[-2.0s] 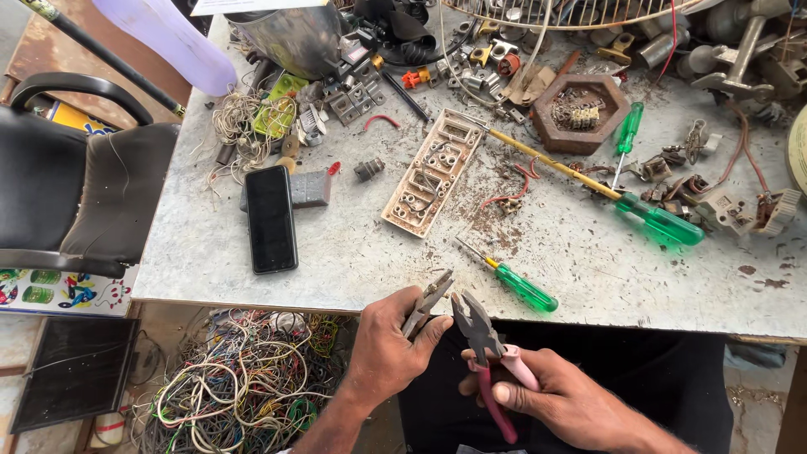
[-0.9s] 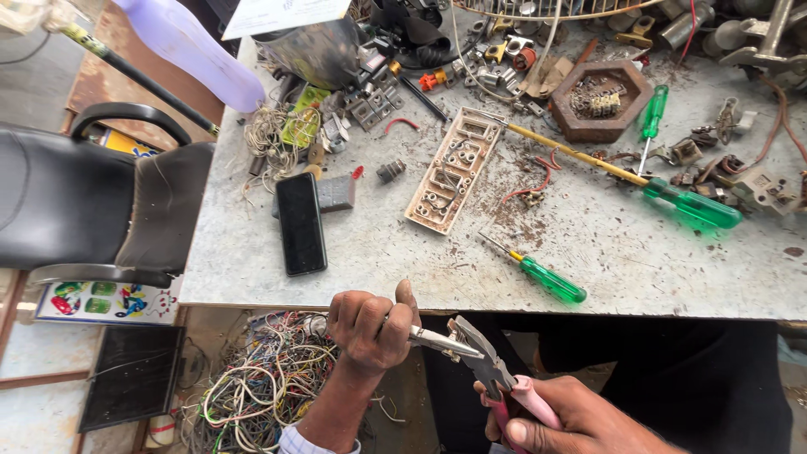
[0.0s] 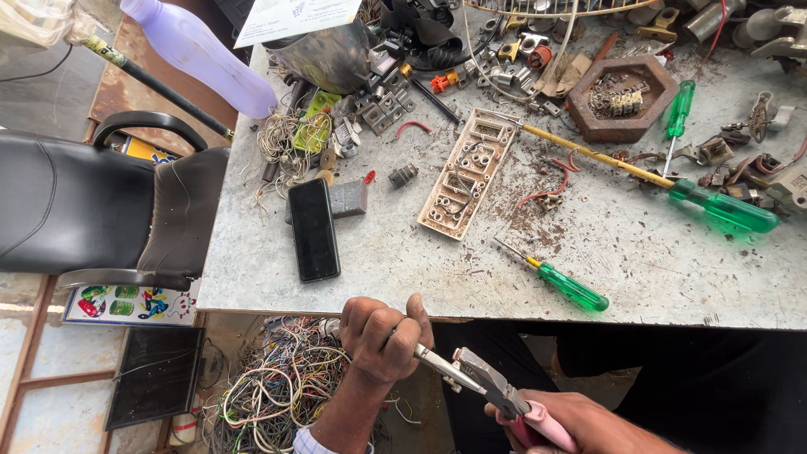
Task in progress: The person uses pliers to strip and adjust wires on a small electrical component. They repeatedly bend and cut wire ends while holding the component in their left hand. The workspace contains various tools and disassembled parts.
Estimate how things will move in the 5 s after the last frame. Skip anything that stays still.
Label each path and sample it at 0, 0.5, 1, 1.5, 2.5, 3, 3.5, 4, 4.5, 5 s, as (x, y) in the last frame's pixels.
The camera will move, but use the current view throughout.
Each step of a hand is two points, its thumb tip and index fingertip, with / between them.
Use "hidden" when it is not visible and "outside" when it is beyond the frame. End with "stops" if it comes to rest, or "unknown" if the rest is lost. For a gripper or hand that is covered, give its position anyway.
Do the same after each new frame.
grey needle-nose pliers: (429, 357) (431, 344) (435, 352) (435, 388) (478, 412) (490, 380) (486, 370) (476, 358) (466, 353) (458, 354)
pink-handled combination pliers: (514, 404) (507, 393) (504, 387) (509, 380) (552, 347) (570, 322) (569, 311) (562, 306) (564, 318) (567, 347)
small brass terminal: (453, 382) (445, 364) (440, 366) (434, 375) (482, 386) (489, 350) (491, 342) (482, 334) (478, 333) (462, 338)
left hand: (421, 296)/(411, 330) (429, 291)/(419, 326) (461, 323)/(440, 345) (481, 362)/(461, 390) outside/(519, 438) (506, 418)/(530, 414) (499, 405)/(530, 380) (490, 387)/(521, 379) (513, 394)/(477, 398) (492, 364)/(455, 380)
right hand: (519, 439)/(517, 438) (498, 436)/(511, 430) (495, 408)/(494, 386) (520, 394)/(510, 356) (555, 327)/(559, 278) (569, 290)/(588, 251) (582, 268)/(596, 241) (586, 298)/(579, 257) (568, 316)/(570, 264) (589, 359)/(567, 332)

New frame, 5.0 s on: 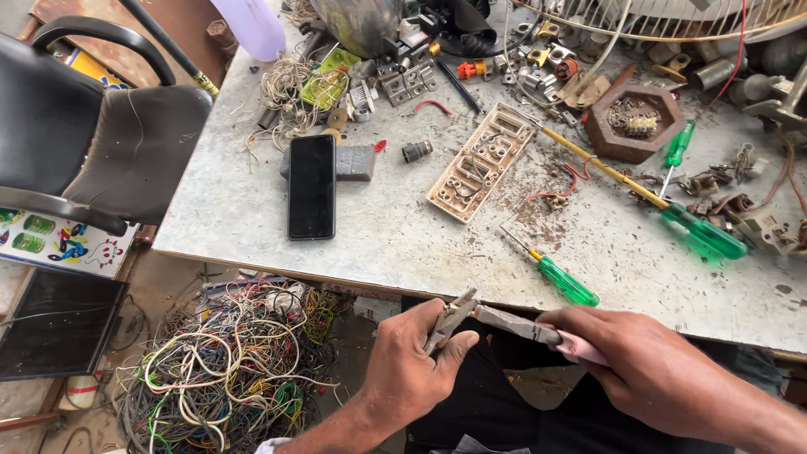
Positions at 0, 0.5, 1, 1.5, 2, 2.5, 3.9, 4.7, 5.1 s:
grey needle-nose pliers: (448, 323) (451, 320) (448, 326) (448, 324) (444, 332) (448, 283) (469, 220) (467, 174) (477, 189)
pink-handled combination pliers: (545, 334) (544, 342) (542, 342) (543, 339) (549, 352) (548, 289) (565, 244) (554, 190) (571, 223)
small brass terminal: (454, 308) (455, 309) (457, 313) (455, 312) (454, 323) (458, 267) hidden hidden hidden
left hand: (481, 336)/(439, 349) (470, 338)/(437, 345) (467, 339)/(437, 344) (464, 338)/(436, 342) (459, 337)/(430, 341) (462, 289)/(441, 302) (491, 236)/(466, 241) (489, 196)/(475, 197) (499, 208)/(479, 211)
right hand: (565, 347)/(545, 321) (564, 361)/(542, 339) (560, 362)/(543, 349) (562, 361)/(555, 360) (565, 392)/(537, 338) (567, 307)/(553, 281) (572, 277)/(575, 276) (571, 198)/(579, 185) (572, 259)/(572, 264)

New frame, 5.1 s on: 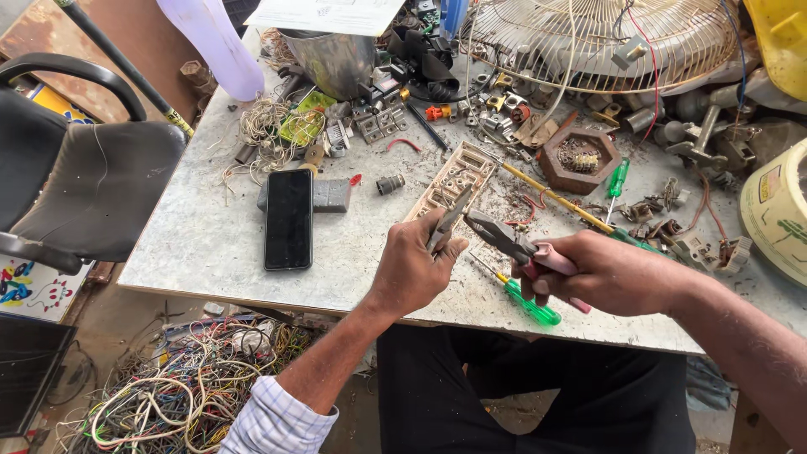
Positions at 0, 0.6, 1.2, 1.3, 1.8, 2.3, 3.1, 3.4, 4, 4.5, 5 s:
grey needle-nose pliers: (446, 223) (445, 236) (433, 167) (431, 165) (517, 173) (520, 142) (519, 142) (522, 153) (524, 140) (523, 150) (553, 177)
pink-handled combination pliers: (527, 253) (529, 273) (510, 159) (513, 163) (605, 215) (609, 163) (609, 144) (607, 178) (620, 142) (606, 249) (614, 289)
left hand: (466, 240)/(448, 243) (461, 246)/(441, 250) (452, 196)/(445, 196) (454, 194)/(445, 193) (527, 191)/(510, 184) (528, 165)/(524, 155) (523, 165)/(515, 164) (529, 166)/(514, 170) (532, 163)/(524, 160) (537, 172)/(527, 172) (544, 180)/(545, 202)
right hand: (530, 285)/(530, 290) (529, 308)/(532, 317) (512, 173)/(551, 155) (516, 173)/(553, 154) (602, 247)/(607, 250) (615, 172)/(641, 146) (613, 158)/(640, 127) (605, 204)/(613, 190) (625, 157)/(650, 107) (602, 269)/(612, 229) (607, 313)/(625, 265)

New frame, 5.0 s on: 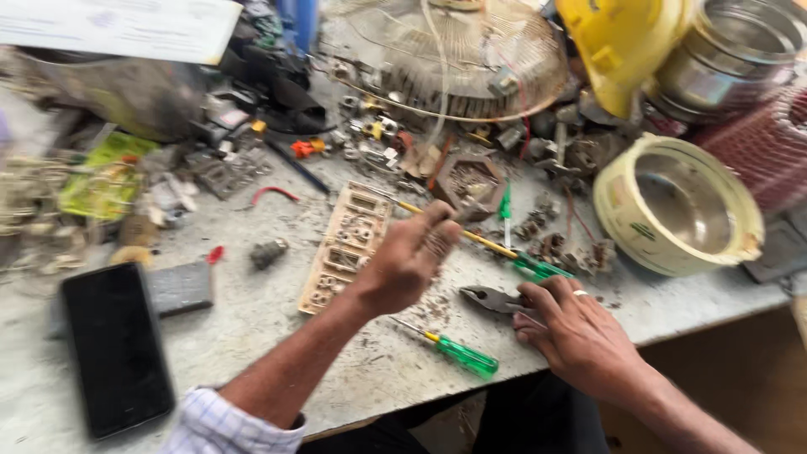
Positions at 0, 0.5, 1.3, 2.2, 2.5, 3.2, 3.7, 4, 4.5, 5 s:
grey needle-nose pliers: (456, 217) (478, 226) (471, 221) (442, 203) (438, 200) (434, 196) (430, 194) (428, 190) (415, 194) (428, 210)
small brass terminal: hidden (492, 236) (480, 217) (450, 196) (447, 193) (443, 189) hidden hidden hidden hidden
left hand: (450, 223)/(451, 243) (469, 239)/(461, 242) (466, 233)/(452, 239) (436, 213)/(422, 224) (433, 209)/(422, 219) (427, 204)/(419, 217) (420, 201)/(419, 215) (415, 200)/(412, 210) (420, 212)/(416, 223) (430, 225)/(437, 236)
right hand: (519, 333)/(520, 282) (509, 234)/(491, 233) (493, 232)/(486, 226) (458, 212)/(455, 210) (461, 196)/(445, 205) (455, 193)/(440, 204) (450, 193)/(437, 203) (439, 207)/(441, 204) (450, 213)/(443, 205) (457, 202)/(455, 170)

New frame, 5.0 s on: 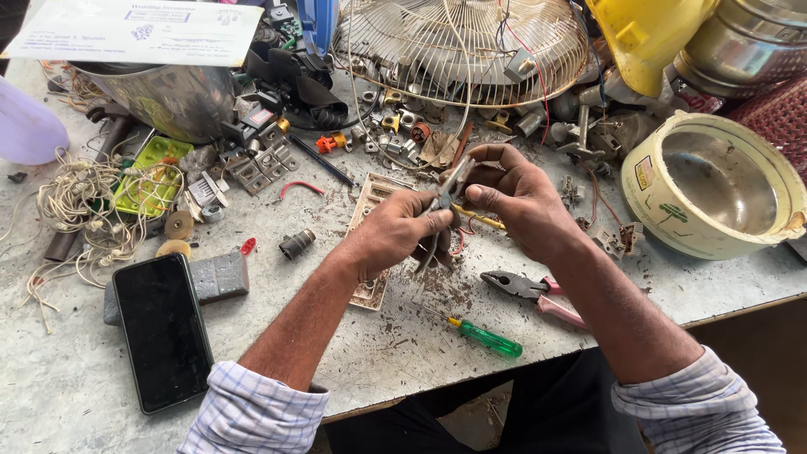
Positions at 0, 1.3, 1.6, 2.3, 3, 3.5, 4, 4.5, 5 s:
grey needle-nose pliers: (444, 199) (440, 203) (438, 202) (407, 161) (393, 163) (387, 168) (407, 160) (405, 159) (439, 182)
small brass terminal: hidden (490, 206) (500, 217) (478, 255) hidden hidden hidden hidden hidden
left hand: (446, 213)/(453, 225) (444, 214)/(455, 224) (441, 215)/(451, 227) (412, 169)/(427, 181) (408, 185)/(413, 179) (396, 193)/(406, 186) (402, 181)/(414, 184) (407, 173)/(402, 174) (442, 206)/(447, 202)
right hand: (471, 190)/(470, 159) (509, 202)/(494, 193) (516, 214)/(502, 206) (492, 258)/(482, 247) (482, 257)/(451, 252) (478, 255)/(468, 246) (488, 244)/(481, 237) (472, 292)/(472, 274) (504, 210)/(497, 191)

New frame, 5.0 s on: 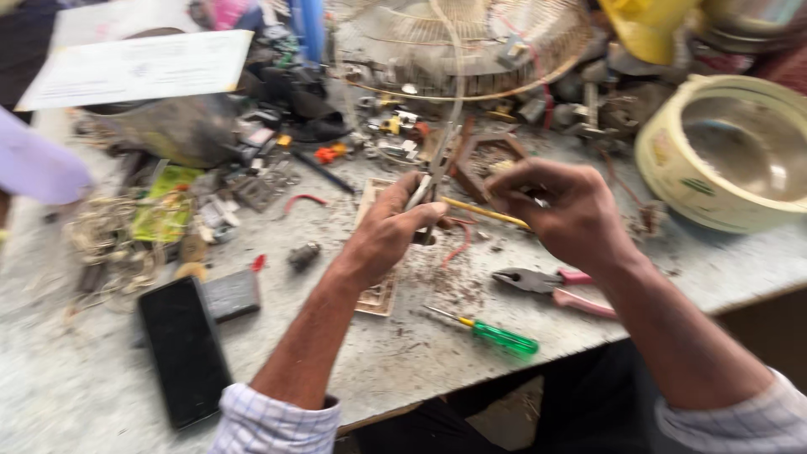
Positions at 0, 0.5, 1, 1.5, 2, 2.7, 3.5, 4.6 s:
grey needle-nose pliers: (432, 180) (473, 199) (472, 196) (470, 193) (462, 193) (459, 197) (452, 180) (478, 222)
small brass terminal: hidden (506, 160) (498, 165) (488, 175) (479, 175) (470, 178) hidden (489, 206)
left hand: (437, 205)/(444, 200) (469, 236)/(478, 224) (480, 230)/(470, 226) (479, 218)/(469, 222) (470, 215)/(460, 223) (491, 232)/(465, 245) (440, 186)/(457, 209) (500, 243)/(481, 237)
right hand: (501, 203)/(491, 184) (515, 169)/(518, 157) (504, 175)/(506, 167) (492, 178)/(498, 170) (486, 180)/(491, 171) (542, 257)/(538, 223) (581, 303)/(576, 260) (558, 302)/(540, 309)

